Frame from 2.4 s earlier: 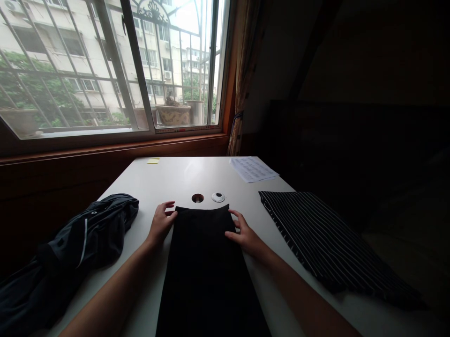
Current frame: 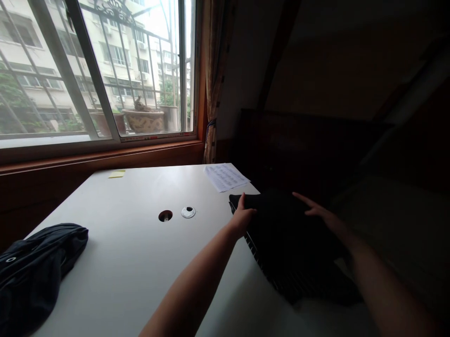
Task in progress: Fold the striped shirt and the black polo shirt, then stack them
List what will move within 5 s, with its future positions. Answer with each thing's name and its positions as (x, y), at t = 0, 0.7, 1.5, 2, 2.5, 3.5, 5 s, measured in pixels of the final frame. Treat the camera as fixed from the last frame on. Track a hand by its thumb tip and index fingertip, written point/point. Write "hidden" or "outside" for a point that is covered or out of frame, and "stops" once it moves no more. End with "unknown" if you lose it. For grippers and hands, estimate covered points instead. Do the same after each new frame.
folded black polo shirt: (290, 234) (286, 241) (287, 246) stops
left hand: (260, 212)/(243, 196) (270, 240)/(242, 218) (275, 266)/(249, 230) (264, 233)/(263, 220) (260, 232)/(251, 213) (245, 219)/(237, 205) (224, 267)/(222, 242)
right hand: (305, 211)/(293, 197) (305, 230)/(301, 220) (321, 248)/(316, 235) (279, 217)/(272, 208) (263, 210)/(262, 204) (264, 206)/(265, 201) (257, 245)/(253, 226)

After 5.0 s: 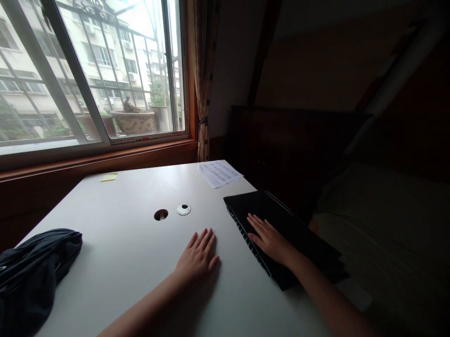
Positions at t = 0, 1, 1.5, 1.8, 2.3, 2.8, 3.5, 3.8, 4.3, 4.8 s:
right hand: (250, 234)/(247, 218) (294, 241)/(295, 225) (271, 230)/(272, 217) (245, 211)/(248, 201) (224, 209)/(221, 200) (256, 199)/(258, 194) (234, 200)/(233, 195) (225, 207)/(225, 197) (227, 206)/(222, 197) (239, 201)/(239, 195)

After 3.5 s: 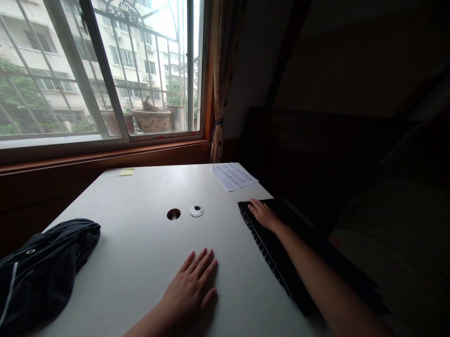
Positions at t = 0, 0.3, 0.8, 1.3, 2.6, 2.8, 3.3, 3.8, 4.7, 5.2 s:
right hand: (249, 207)/(248, 201) (240, 213)/(239, 202) (242, 213)/(237, 202) (255, 208)/(254, 201) (282, 270)/(275, 245) (272, 245)/(267, 228) (262, 212)/(262, 204) (291, 230)/(291, 218) (335, 293)/(323, 269) (234, 259)/(226, 245)

